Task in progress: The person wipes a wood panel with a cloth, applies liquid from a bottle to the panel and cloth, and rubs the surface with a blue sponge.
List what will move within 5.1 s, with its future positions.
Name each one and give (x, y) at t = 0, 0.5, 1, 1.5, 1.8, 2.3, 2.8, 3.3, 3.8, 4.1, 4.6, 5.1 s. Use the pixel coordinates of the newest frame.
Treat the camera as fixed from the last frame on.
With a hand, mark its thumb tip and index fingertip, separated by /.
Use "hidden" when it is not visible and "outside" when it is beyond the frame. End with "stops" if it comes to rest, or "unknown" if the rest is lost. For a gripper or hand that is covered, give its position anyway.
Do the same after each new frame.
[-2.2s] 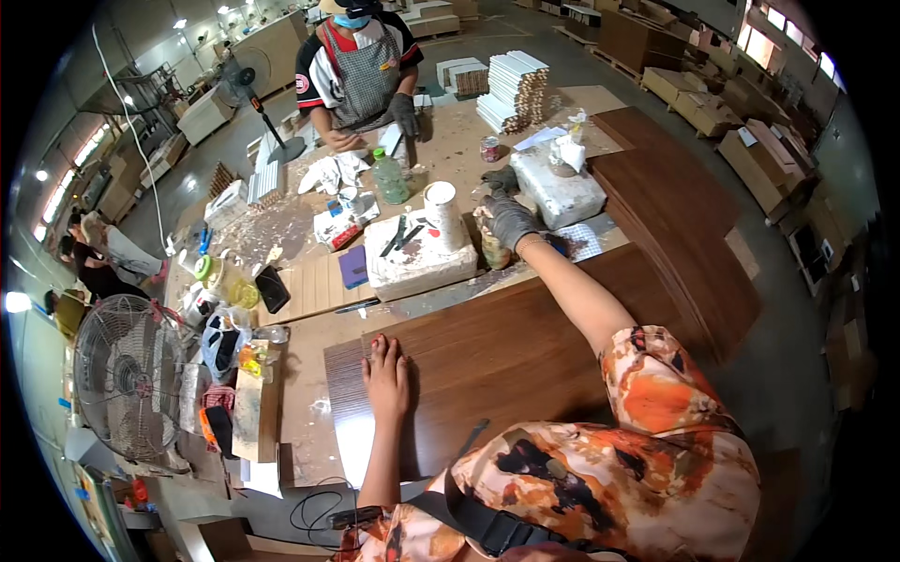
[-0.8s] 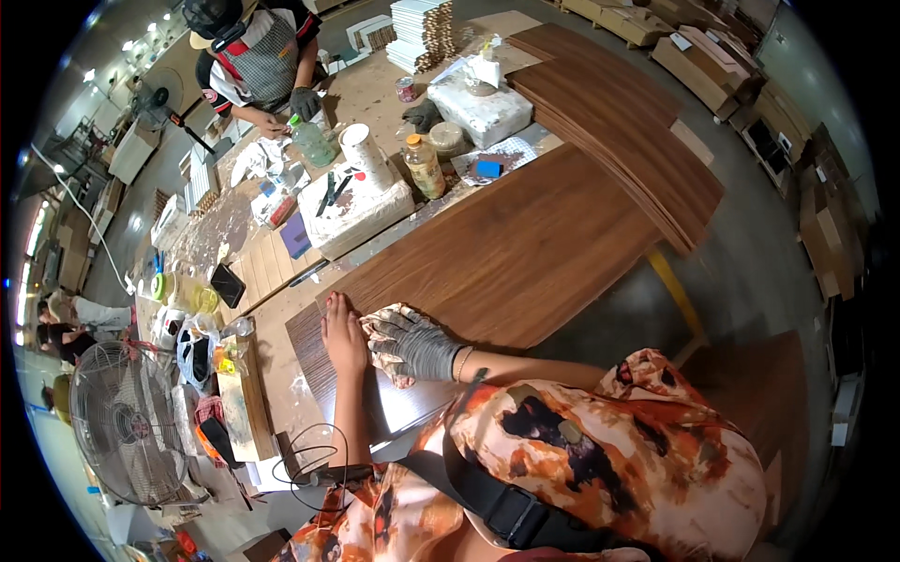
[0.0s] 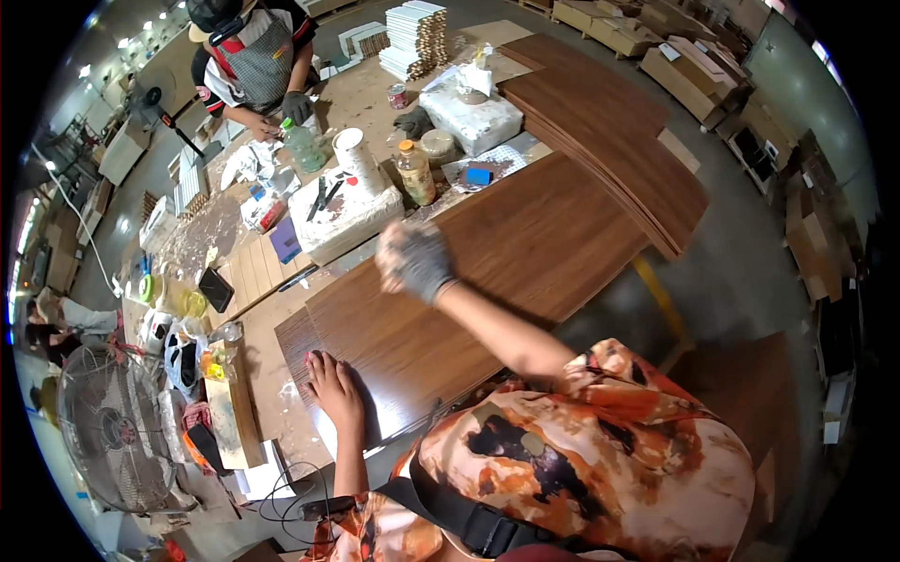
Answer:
crumpled stained cloth: (399, 250) (465, 199) (461, 225) (358, 329) (436, 317) (501, 286) (601, 211) (564, 159) (532, 148) (513, 238) (605, 197) (605, 175)
left hand: (338, 368)/(322, 356) (332, 372)/(319, 359) (350, 385)/(344, 372) (356, 362)/(343, 353) (362, 351)/(342, 339) (441, 322)/(410, 307) (445, 326)/(412, 308) (383, 334)/(353, 343) (373, 351)/(343, 357) (366, 356)/(336, 366) (362, 355)/(339, 354) (374, 399)/(354, 398)
right hand: (393, 249)/(399, 248) (465, 195)/(469, 196) (451, 222)/(451, 210) (358, 352)/(347, 333) (438, 334)/(432, 325) (508, 297)/(500, 283) (595, 217)/(591, 205) (551, 163)/(548, 162) (525, 160)/(524, 144) (520, 237)/(508, 222) (599, 196)/(597, 183) (605, 169)/(596, 170)

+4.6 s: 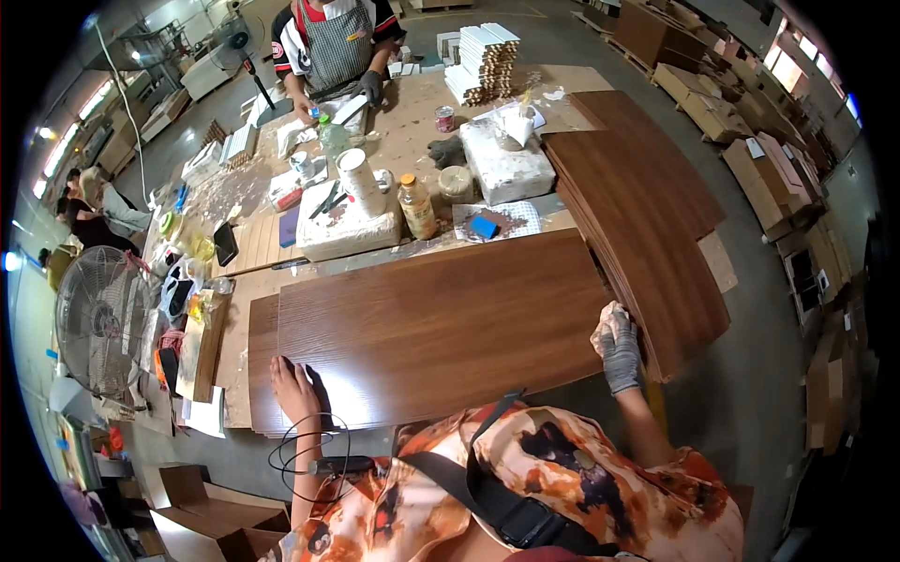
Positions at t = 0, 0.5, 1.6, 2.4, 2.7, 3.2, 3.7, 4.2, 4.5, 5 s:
crumpled stained cloth: (609, 326) (616, 305) (627, 321) (691, 253) (680, 199) (620, 274) (614, 263) (605, 276) (612, 278) (585, 256)
brown wood panel: (442, 332) (442, 332) (438, 334) (436, 358) (430, 334) (438, 286) (440, 325) (437, 333) (442, 339) (463, 334)
left hand: (293, 371)/(276, 360) (288, 412)/(274, 401) (319, 444)/(286, 413) (205, 401)/(197, 386) (184, 361)/(179, 345) (234, 359)/(242, 346) (274, 360)/(279, 378) (283, 368)/(266, 376) (286, 379)/(271, 380) (329, 387)/(297, 372)
right hand: (603, 322)/(608, 306) (619, 299)/(611, 295) (621, 302)/(613, 303) (685, 234)/(674, 237) (687, 194)/(679, 189) (630, 240)/(630, 239) (614, 251)/(605, 248) (605, 265)/(598, 264) (608, 267)/(606, 267) (589, 256)/(585, 245)

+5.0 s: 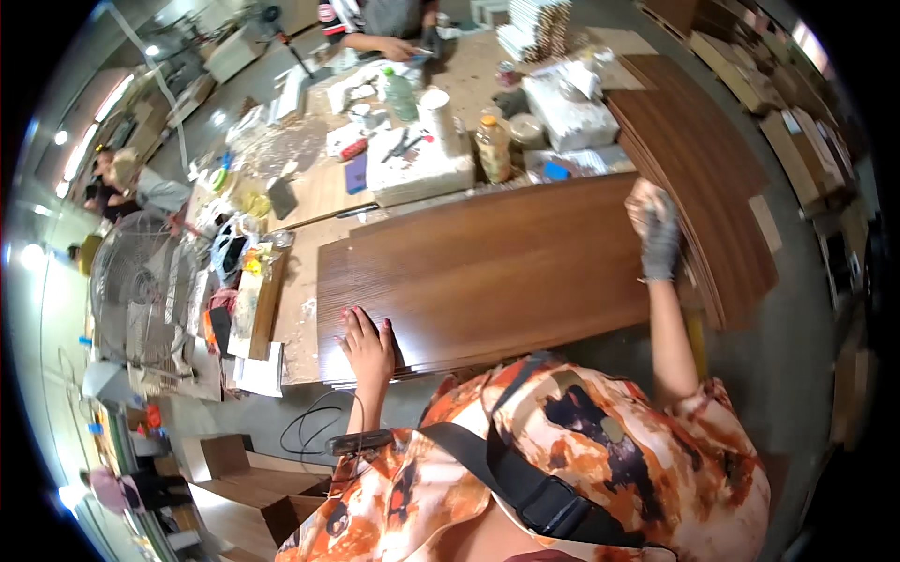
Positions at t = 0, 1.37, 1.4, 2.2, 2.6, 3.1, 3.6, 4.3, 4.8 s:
crumpled stained cloth: (644, 204) (682, 231) (679, 232) (660, 275) (686, 227) (646, 221) (576, 109) (495, 130) (508, 131)
brown wood panel: (495, 273) (495, 273) (495, 273) (495, 273) (525, 277) (513, 279) (521, 279) stops
right hand: (648, 204)/(644, 193) (655, 228)/(658, 222) (652, 232)/(652, 228) (661, 285)/(663, 263) (688, 220)/(685, 219) (628, 224)/(640, 208) (569, 104)/(574, 94) (483, 130)/(486, 121) (500, 138)/(510, 122)

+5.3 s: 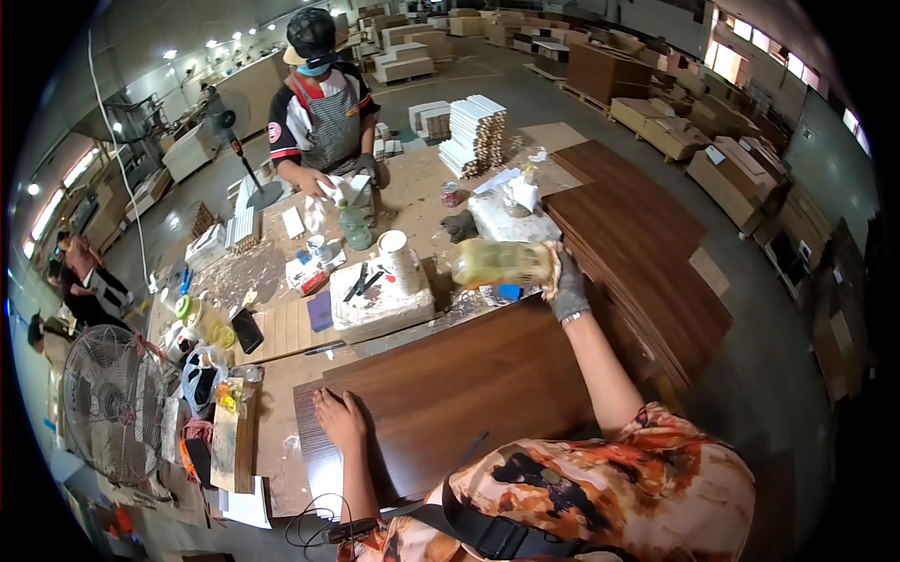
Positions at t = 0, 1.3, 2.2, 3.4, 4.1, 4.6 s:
crumpled stained cloth: (553, 271) (510, 246) (451, 241) (512, 350) (485, 372) (470, 397)
plastic bottle with orange cap: (498, 264) (467, 285) (459, 282) (466, 283) stops
right hand: (551, 246)/(536, 242) (494, 246)/(499, 228) (446, 251)/(448, 237) (535, 342)/(531, 327) (471, 388)/(466, 372) (469, 407)/(463, 383)

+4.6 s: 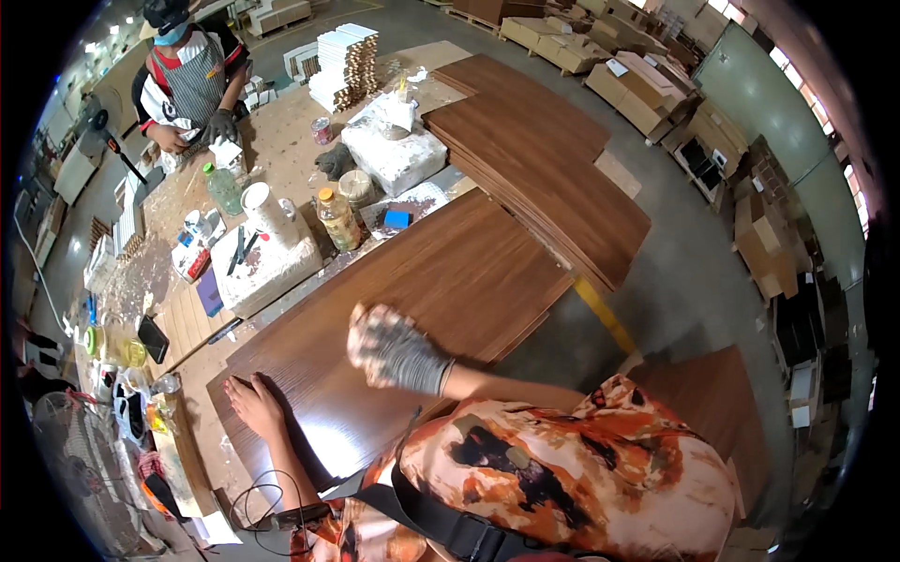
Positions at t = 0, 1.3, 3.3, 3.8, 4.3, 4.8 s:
crumpled stained cloth: (373, 341) (364, 312) (564, 279) (469, 239) (323, 349) (473, 192)
left hand: (252, 377)/(228, 378) (270, 439)/(253, 427) (329, 358)/(304, 333) (311, 369)/(297, 347) (299, 370)/(295, 352) (176, 529)/(163, 488)
right hand: (374, 352)/(360, 329) (367, 320)/(356, 312) (550, 281)/(538, 271) (447, 252)/(448, 249) (322, 363)/(310, 337) (460, 190)/(461, 187)

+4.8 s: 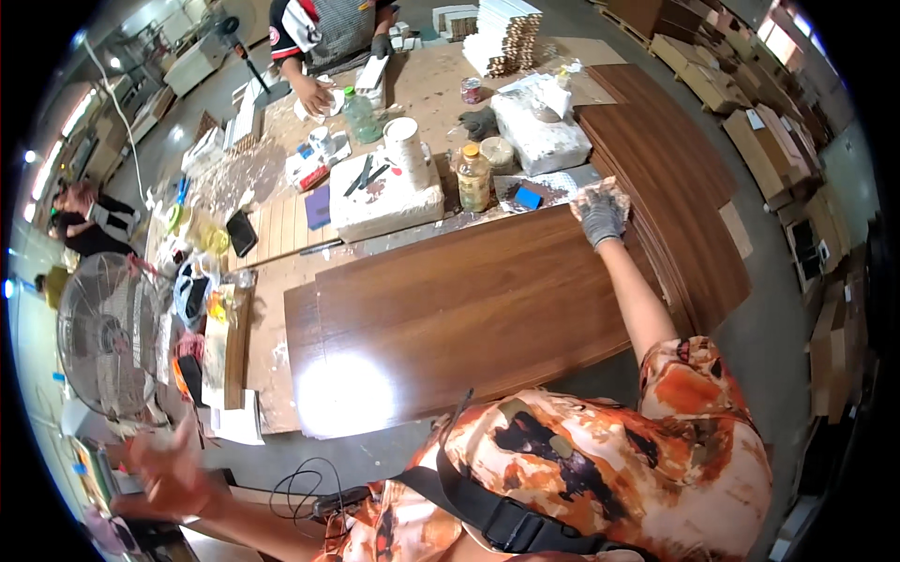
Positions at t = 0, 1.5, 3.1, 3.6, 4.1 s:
crumpled stained cloth: (599, 201) (523, 277) (499, 277) (492, 298) (407, 324)
left hand: (201, 435)/(206, 391) (422, 379)/(412, 338) (425, 372)/(407, 340) (424, 372)/(405, 341) (385, 370)/(369, 346)
right hand: (589, 195)/(589, 193) (529, 283)/(524, 277) (510, 300)/(487, 287) (483, 312)/(491, 286) (410, 353)/(394, 330)

